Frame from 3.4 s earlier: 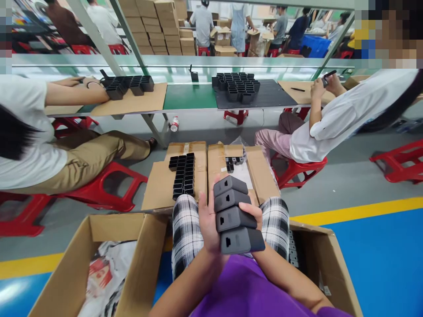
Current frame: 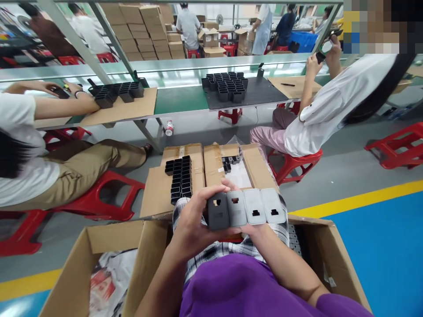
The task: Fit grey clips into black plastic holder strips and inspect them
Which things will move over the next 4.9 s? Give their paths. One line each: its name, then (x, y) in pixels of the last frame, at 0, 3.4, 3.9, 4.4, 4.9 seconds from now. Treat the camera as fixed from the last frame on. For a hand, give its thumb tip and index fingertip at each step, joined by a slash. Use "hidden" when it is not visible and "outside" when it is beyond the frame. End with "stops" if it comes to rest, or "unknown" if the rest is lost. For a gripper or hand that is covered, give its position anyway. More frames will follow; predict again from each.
left hand: (240, 231)/(224, 191) (256, 225)/(253, 189) (251, 226)/(245, 184) (250, 237)/(237, 186) (246, 228)/(238, 187)
right hand: (234, 186)/(222, 182) (235, 177)/(220, 174) (241, 187)/(225, 173) unknown

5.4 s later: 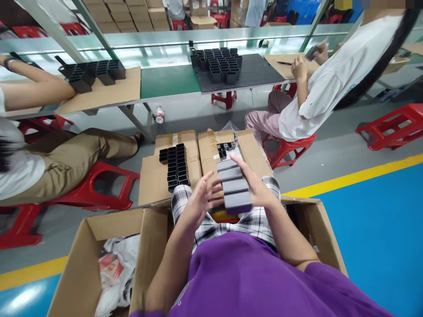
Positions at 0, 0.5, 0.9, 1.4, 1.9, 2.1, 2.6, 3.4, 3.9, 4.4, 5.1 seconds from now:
row of four black plastic holders: (234, 186) (220, 199) (220, 199) (219, 198) (217, 200) (217, 199) (214, 203) (215, 202) (215, 199) stops
left hand: (205, 179)/(213, 172) (204, 180)/(226, 176) (204, 180)/(222, 175) (193, 180)/(226, 173) (192, 180)/(221, 175) (192, 182)/(221, 175) (183, 183)/(219, 179) (191, 186)/(214, 179) (189, 182)/(218, 175) (185, 182)/(214, 176) (185, 180)/(216, 177)
right hand: (229, 197)/(229, 157) (221, 207)/(200, 178) (220, 207)/(201, 176) (230, 208)/(224, 191) (228, 211)/(224, 194) (229, 210)/(224, 192) (229, 206)/(224, 176) (212, 213)/(198, 194) (226, 197)/(217, 185) (225, 198)/(219, 182) (227, 194)/(221, 180)

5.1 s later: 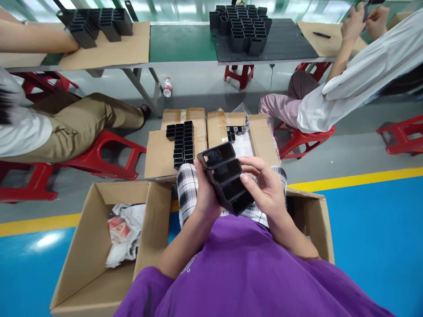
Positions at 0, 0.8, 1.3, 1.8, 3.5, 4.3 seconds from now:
row of four black plastic holders: (225, 178) (207, 167) (203, 166) (203, 167) (210, 169) (210, 167)
left hand: (195, 157)/(230, 158) (167, 166)/(205, 149) (167, 165)/(204, 151) unknown
right hand: (242, 177)/(238, 162) (225, 201)/(238, 166) (225, 200)/(238, 166) (226, 200)/(239, 167) (225, 207)/(232, 187) (235, 195)/(228, 179)

